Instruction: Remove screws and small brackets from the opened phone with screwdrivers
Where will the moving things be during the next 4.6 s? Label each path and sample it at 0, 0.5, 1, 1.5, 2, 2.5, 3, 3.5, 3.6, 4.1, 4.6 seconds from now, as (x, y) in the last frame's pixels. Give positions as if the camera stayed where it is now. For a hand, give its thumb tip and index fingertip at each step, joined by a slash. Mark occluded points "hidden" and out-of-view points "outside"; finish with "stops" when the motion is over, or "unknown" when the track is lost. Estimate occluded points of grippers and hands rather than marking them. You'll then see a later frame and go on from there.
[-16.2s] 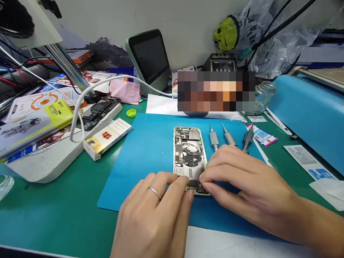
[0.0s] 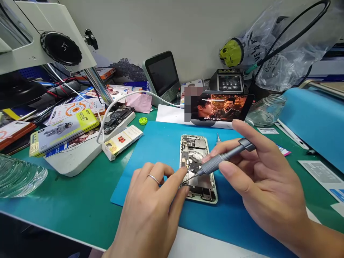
left hand: (180, 183)/(188, 168) (179, 183)/(188, 180) (178, 185)/(188, 182) stops
right hand: (221, 159)/(233, 120) (217, 158)/(223, 124) (225, 166)/(233, 129) (221, 169)/(234, 129) (218, 163)/(228, 126) (215, 163)/(223, 127) (220, 167)/(229, 126) (218, 166)/(223, 127) (218, 166)/(225, 127) (217, 166)/(224, 129) (215, 164)/(221, 127)

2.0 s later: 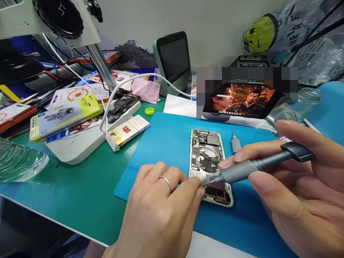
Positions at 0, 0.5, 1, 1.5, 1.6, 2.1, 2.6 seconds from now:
right hand: (247, 165)/(279, 119) (242, 165)/(269, 120) (248, 169)/(279, 119) (244, 168)/(271, 119) (245, 169)/(274, 120) (242, 168)/(267, 123) (241, 165)/(267, 120)

